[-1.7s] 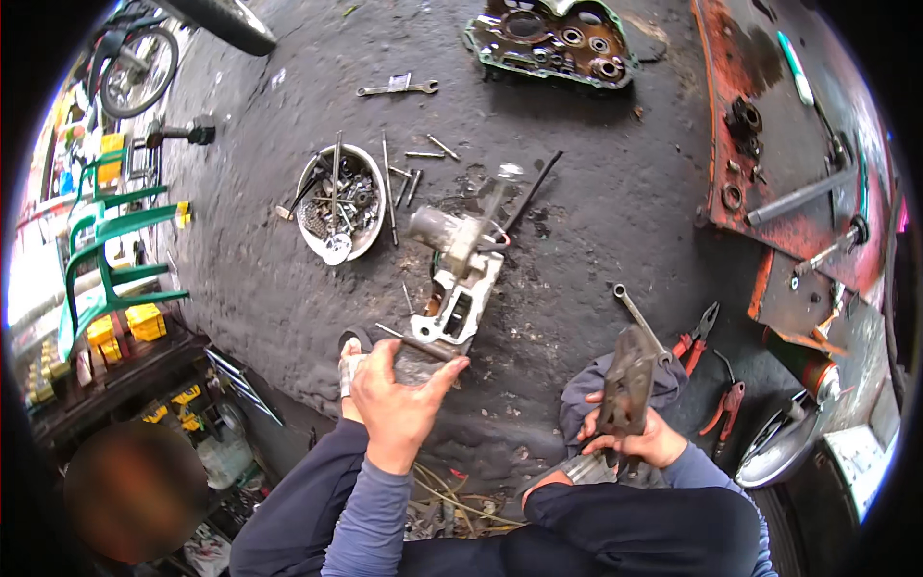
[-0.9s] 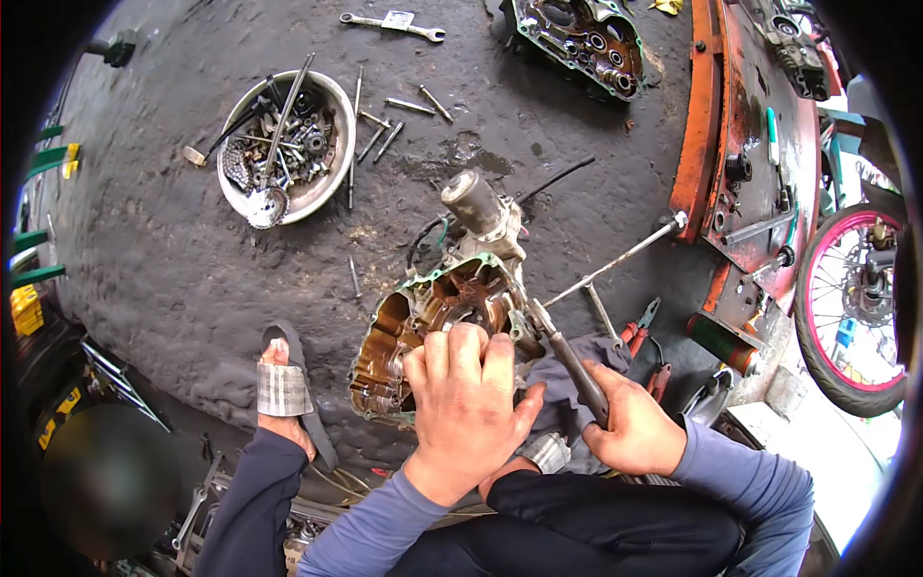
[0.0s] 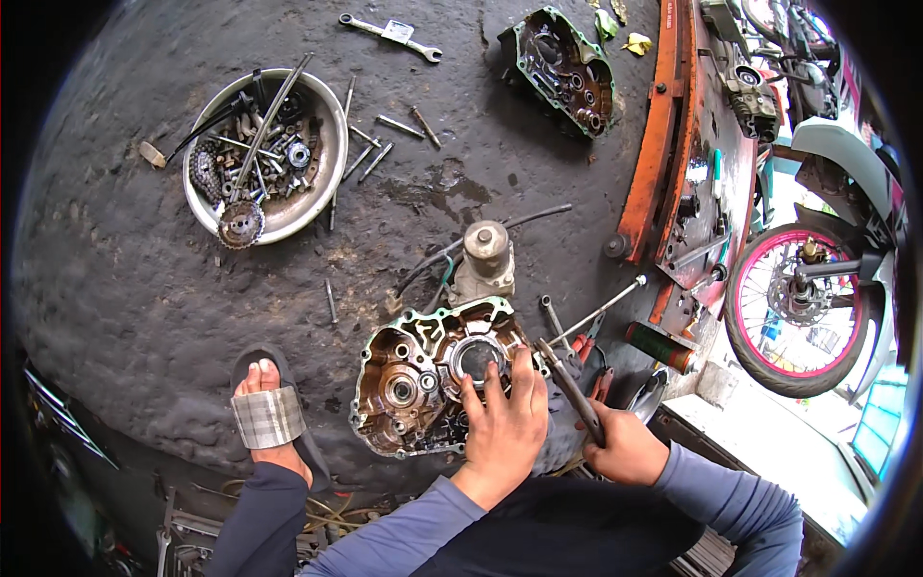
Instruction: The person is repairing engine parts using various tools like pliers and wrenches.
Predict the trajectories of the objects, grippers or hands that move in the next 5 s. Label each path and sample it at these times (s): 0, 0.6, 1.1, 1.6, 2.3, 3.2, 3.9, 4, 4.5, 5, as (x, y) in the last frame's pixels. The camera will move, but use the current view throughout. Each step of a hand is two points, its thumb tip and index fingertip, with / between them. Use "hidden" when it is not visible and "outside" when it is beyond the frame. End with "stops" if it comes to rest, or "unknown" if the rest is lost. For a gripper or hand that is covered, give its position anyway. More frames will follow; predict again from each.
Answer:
silver crankcase half with starter motor and long stud: (437, 372) (425, 364) (424, 366) (428, 364) (416, 345) (425, 298) (440, 333) (436, 341) (389, 398) (389, 398)
steel locking pliers: (568, 387) (547, 387) (550, 396) (549, 392) (527, 376) (526, 323) (609, 370) (627, 402) (589, 366) (616, 343)
left hand: (531, 400)/(527, 373) (515, 418)/(517, 377) (514, 415)/(518, 379) (517, 409)/(519, 377) (506, 426)/(506, 369) (451, 386)/(455, 296) (426, 379)/(439, 278) (441, 355)/(472, 264) (485, 341)/(532, 285) (503, 352)/(526, 279)
right hand: (593, 445)/(584, 422) (574, 441)/(559, 403) (578, 455)/(576, 418) (566, 442)/(576, 427) (561, 432)/(567, 405) (562, 336)/(530, 329) (653, 405)/(602, 393) (671, 435)/(631, 416) (710, 519)/(749, 379) (757, 480)/(694, 445)

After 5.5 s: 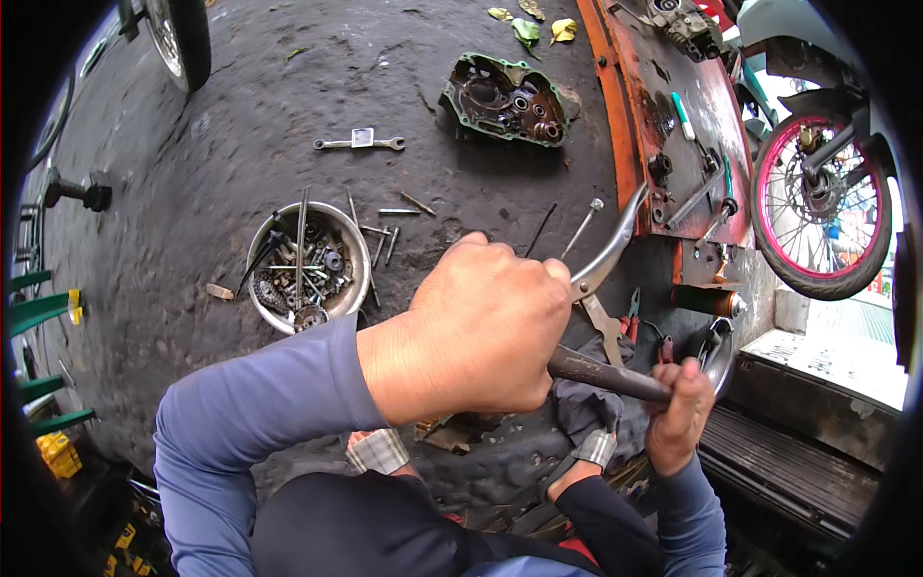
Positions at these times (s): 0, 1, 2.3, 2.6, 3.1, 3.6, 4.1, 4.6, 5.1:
silver crankcase half with starter motor and long stud: (459, 427) (445, 352) (473, 285) (457, 315) (446, 310) (456, 302) (495, 297) (519, 290) (512, 277)
steel locking pliers: (584, 332) (650, 456) (582, 327) (562, 339) (552, 349) (560, 333) (584, 326) (593, 320) (592, 307)
left hand: (517, 354)/(516, 309) (467, 303)/(493, 270) (505, 387)/(507, 290) (521, 438)/(497, 338) (501, 464)/(484, 363) (516, 441)/(513, 362) (549, 425)/(554, 353) (555, 416)/(570, 350) (574, 392)/(573, 342)
right hand: (682, 364)/(664, 406) (654, 493)/(671, 446) (602, 382)/(623, 313) (581, 398)/(611, 322) (576, 406)/(601, 340) (600, 372)/(616, 335) (609, 374)/(622, 320) (615, 365)/(628, 328) (616, 346)/(630, 318)

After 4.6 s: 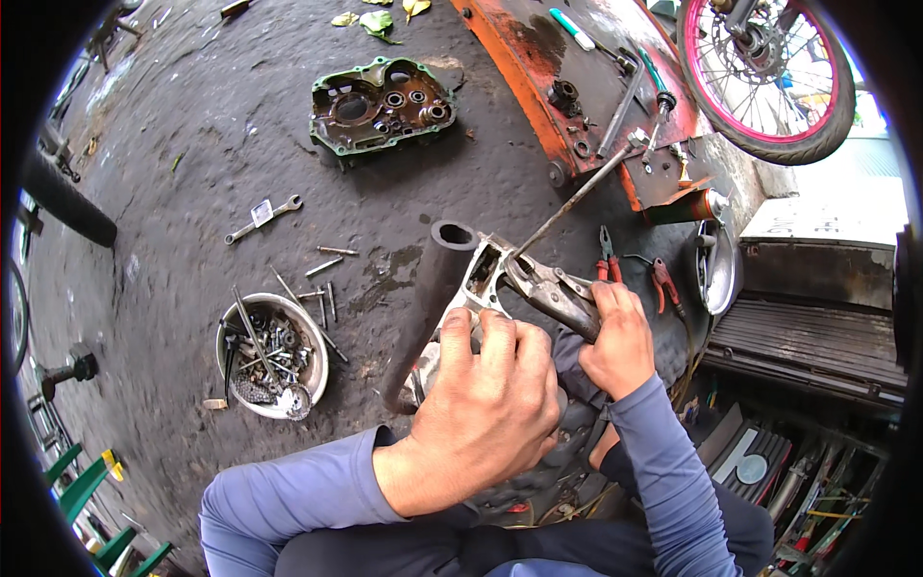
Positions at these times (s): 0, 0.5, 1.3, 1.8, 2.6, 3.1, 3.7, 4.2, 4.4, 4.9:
silver crankcase half with starter motor and long stud: (473, 288) (461, 275) (462, 264) (471, 232) (430, 246) (430, 255) (464, 277) (475, 282) stops
steel locking pliers: (555, 294) (550, 280) (542, 272) (525, 255) (510, 251) (511, 265) (523, 286) (532, 288) stops
left hand: (533, 425)/(519, 359) (541, 399)/(516, 352) (532, 386)/(505, 343) (513, 336)/(511, 294) (414, 338)/(413, 300) (477, 357)/(468, 324) (540, 380)/(525, 341) (552, 377)/(542, 337) stops
right hand: (597, 331)/(596, 288) (592, 310)/(595, 275) (595, 309)/(598, 275) (584, 292)/(589, 269) (568, 272)/(560, 234) (574, 298)/(579, 262) (577, 332)/(598, 297) (575, 346)/(608, 301) (568, 354)/(609, 301) (570, 354)/(612, 302)

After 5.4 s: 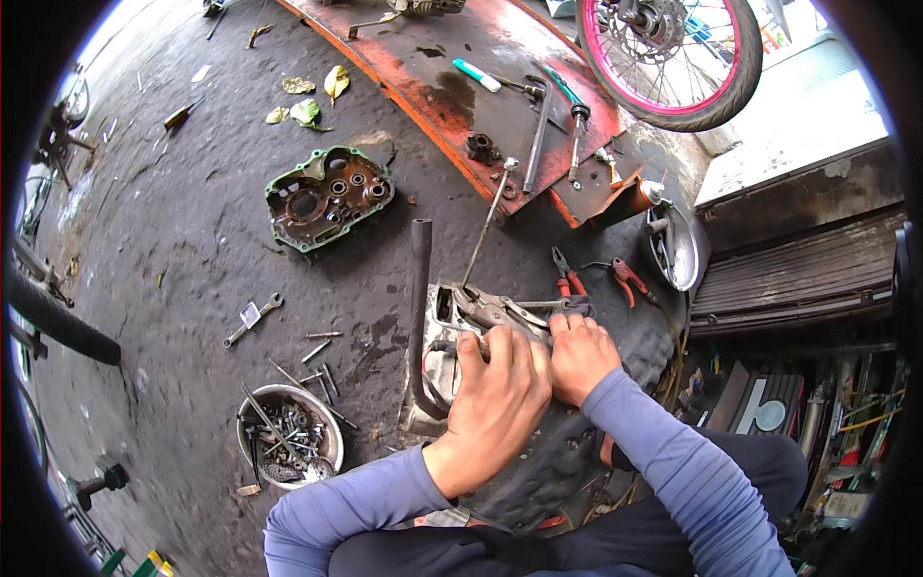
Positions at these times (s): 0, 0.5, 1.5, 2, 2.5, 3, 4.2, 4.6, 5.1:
silver crankcase half with starter motor and long stud: (444, 343) (439, 337) (399, 344) (377, 356) (375, 344) (383, 327) (373, 375) (402, 403) (401, 410)
steel locking pliers: (505, 314) (506, 314) (485, 322) (472, 318) (453, 293) (466, 285) (456, 340) (437, 338) (432, 355)
left hand: (525, 376)/(517, 358) (516, 375)/(509, 355) (466, 403)/(446, 376) (418, 422)/(403, 403) (347, 384)/(338, 341) (325, 255)/(311, 239) (296, 326)/(246, 329) (344, 345)/(285, 335) (376, 317)/(345, 305)
right hand: (556, 349)/(563, 329) (558, 338)/(556, 313) (546, 346)/(546, 317) (526, 310)/(518, 287) (507, 297)/(503, 275) (518, 323)/(528, 307) (520, 337)/(482, 307) (427, 279)/(412, 273) (428, 280)/(409, 269)

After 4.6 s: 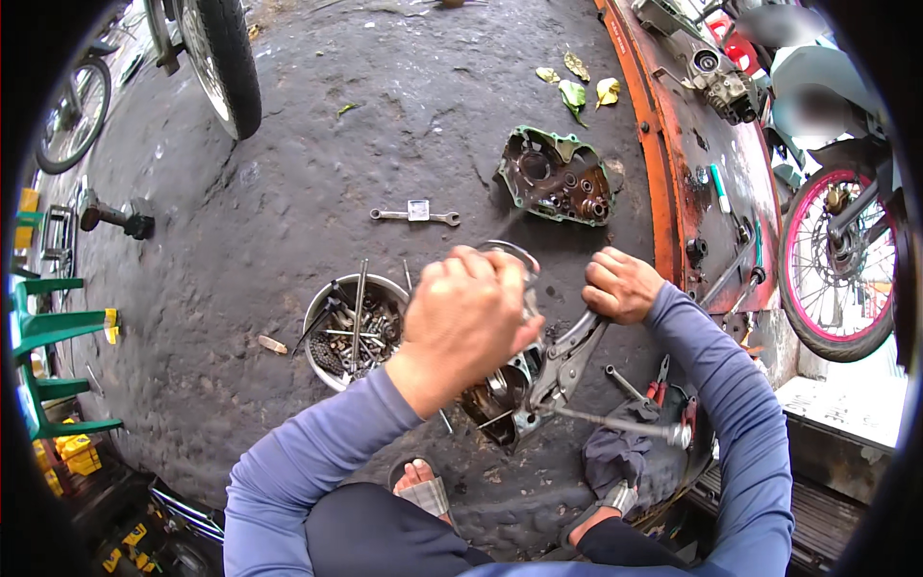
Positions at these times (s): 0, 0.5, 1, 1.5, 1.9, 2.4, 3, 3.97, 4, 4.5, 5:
silver crankcase half with starter motor and long stud: (502, 387) (489, 391) (496, 358) (531, 374) (580, 367) (545, 378) (587, 390) (595, 390) (595, 390) (595, 390) (553, 382)
steel locking pliers: (568, 358) (560, 368) (546, 399) (558, 412) (587, 404) (529, 413) (593, 452) (607, 442) (614, 443) (679, 415) (668, 427)
left hand: (529, 313)/(487, 263) (574, 313)/(554, 283) (531, 325)/(529, 277) (567, 370)/(567, 322) (532, 448)/(526, 445) (513, 488)/(513, 479) (569, 498)/(561, 476) (662, 502)/(651, 485) (665, 501)/(654, 486) (627, 486)/(639, 484) (585, 431)/(584, 417)
right hand: (596, 308)/(593, 296) (603, 311)/(603, 294) (564, 448)/(586, 430) (555, 439)/(547, 455) (575, 452)/(551, 466) (530, 463)/(509, 482) (583, 456)/(563, 460) (551, 491)/(524, 474) (563, 485)/(533, 468) (664, 466)/(662, 461) (632, 403)/(639, 398)

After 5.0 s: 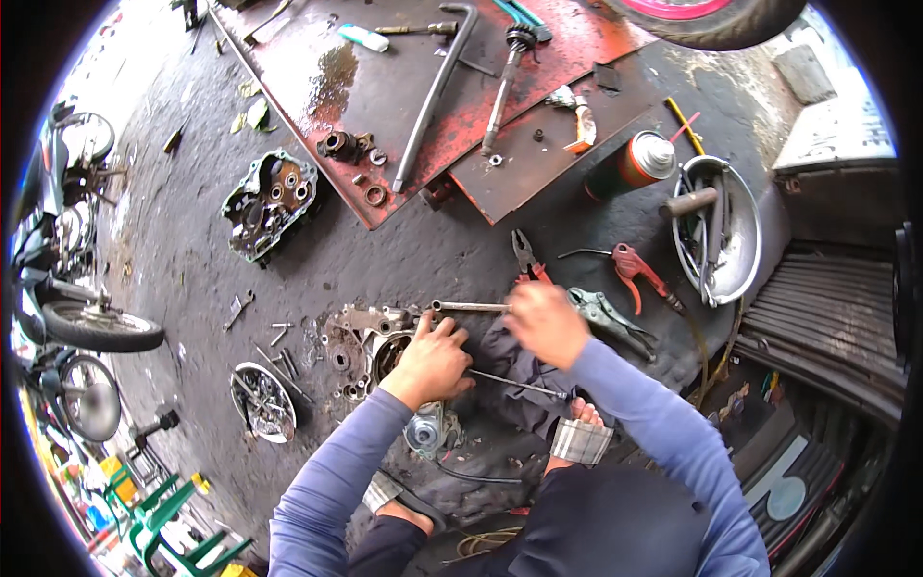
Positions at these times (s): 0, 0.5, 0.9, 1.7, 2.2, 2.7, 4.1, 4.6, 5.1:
long steel ring wrench: (483, 307) (603, 320) (593, 406) (564, 452) (576, 410) (584, 349) (569, 347) (573, 364) (577, 358)
left hand: (466, 381)/(462, 365) (464, 379)/(460, 367) (544, 410)/(540, 390) (425, 376)/(369, 352) (426, 380)/(372, 350) unknown
right hand: (514, 318)/(520, 306) (586, 332)/(585, 332) (577, 412)/(578, 401) (552, 453)/(562, 442) (556, 398)/(576, 408) (574, 331)/(593, 363) (559, 330)/(583, 350) (569, 341)/(586, 371) (562, 356)/(579, 382)

